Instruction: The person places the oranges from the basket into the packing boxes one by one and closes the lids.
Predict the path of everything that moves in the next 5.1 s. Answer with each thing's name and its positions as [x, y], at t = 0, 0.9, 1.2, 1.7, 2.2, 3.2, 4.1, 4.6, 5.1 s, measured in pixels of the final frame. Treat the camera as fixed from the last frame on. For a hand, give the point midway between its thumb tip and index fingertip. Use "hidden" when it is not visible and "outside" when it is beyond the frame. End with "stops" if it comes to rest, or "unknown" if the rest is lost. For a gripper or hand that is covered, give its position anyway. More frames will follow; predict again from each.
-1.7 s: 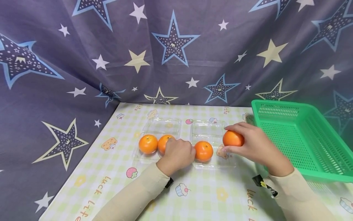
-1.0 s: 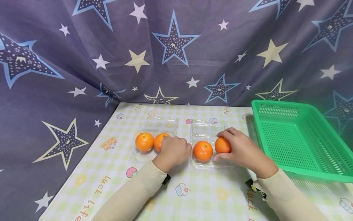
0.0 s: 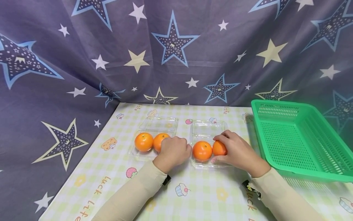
left hand: [181, 147] [190, 132] [191, 131] [192, 132] [192, 128] [192, 127] [190, 123] [190, 120] [190, 118]
right hand: [208, 151] [208, 150] [208, 148] [208, 147] [219, 131] [227, 128] [228, 124] [230, 122] [232, 120]

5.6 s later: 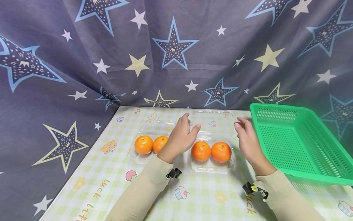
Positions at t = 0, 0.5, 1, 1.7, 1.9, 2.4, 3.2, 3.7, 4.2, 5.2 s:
clear plastic clamshell box: [211, 146] [212, 147] [212, 148] [212, 151] [212, 152] [213, 153] [212, 153] [212, 151] stops
left hand: [189, 118] [190, 117] [191, 123] [190, 135] [189, 137] [187, 141] [186, 146] [186, 147] [186, 149] [186, 152]
right hand: [232, 120] [233, 118] [235, 123] [232, 137] [231, 139] [232, 143] [231, 148] [231, 148] [232, 149] [231, 151]

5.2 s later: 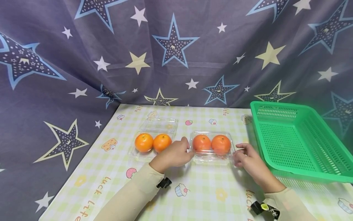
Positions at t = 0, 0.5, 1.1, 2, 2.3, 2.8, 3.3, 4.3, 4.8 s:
left hand: [186, 149] [186, 149] [186, 157] [190, 158] [190, 158] [189, 156] [189, 156] [189, 156] [191, 153]
right hand: [231, 149] [230, 151] [229, 158] [229, 158] [229, 158] [229, 158] [230, 159] [229, 159] [231, 156]

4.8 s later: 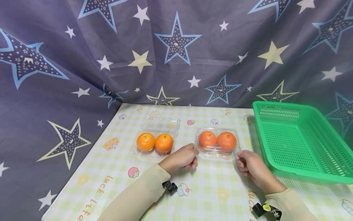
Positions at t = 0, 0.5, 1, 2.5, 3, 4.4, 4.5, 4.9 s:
left hand: [194, 152] [194, 152] [194, 152] [155, 131] [141, 128] [133, 125] [133, 126] [134, 129]
right hand: [234, 156] [235, 154] [237, 153] [235, 159] [229, 162] [182, 138] [178, 137] [173, 136]

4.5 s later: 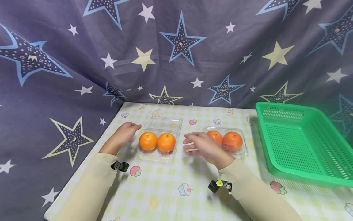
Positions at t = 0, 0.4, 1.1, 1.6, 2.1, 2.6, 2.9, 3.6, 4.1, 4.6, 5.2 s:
clear plastic clamshell box: [159, 139] [159, 139] [163, 139] [167, 139] [167, 139] [167, 138] [167, 136] [168, 134] [168, 135] [168, 135] [167, 137]
left hand: [136, 125] [137, 128] [144, 129] [148, 129] [148, 127] [146, 126] [145, 125] [145, 123] [145, 122] [143, 120] [141, 120]
right hand: [181, 137] [176, 136] [177, 131] [180, 131] [180, 131] [180, 131] [181, 129] [183, 125] [182, 125] [182, 123] [183, 121]

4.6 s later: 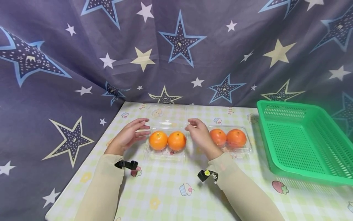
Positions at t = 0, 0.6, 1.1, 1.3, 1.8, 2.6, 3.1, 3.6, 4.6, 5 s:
clear plastic clamshell box: [168, 135] [167, 137] [167, 140] stops
left hand: [143, 120] [141, 120] [139, 122] [139, 124] [141, 130] [142, 139] [140, 141] [141, 143] [140, 148] [140, 148]
right hand: [183, 123] [183, 121] [183, 125] [183, 127] [182, 133] [181, 142] [182, 145] [183, 145] [181, 150] [179, 154]

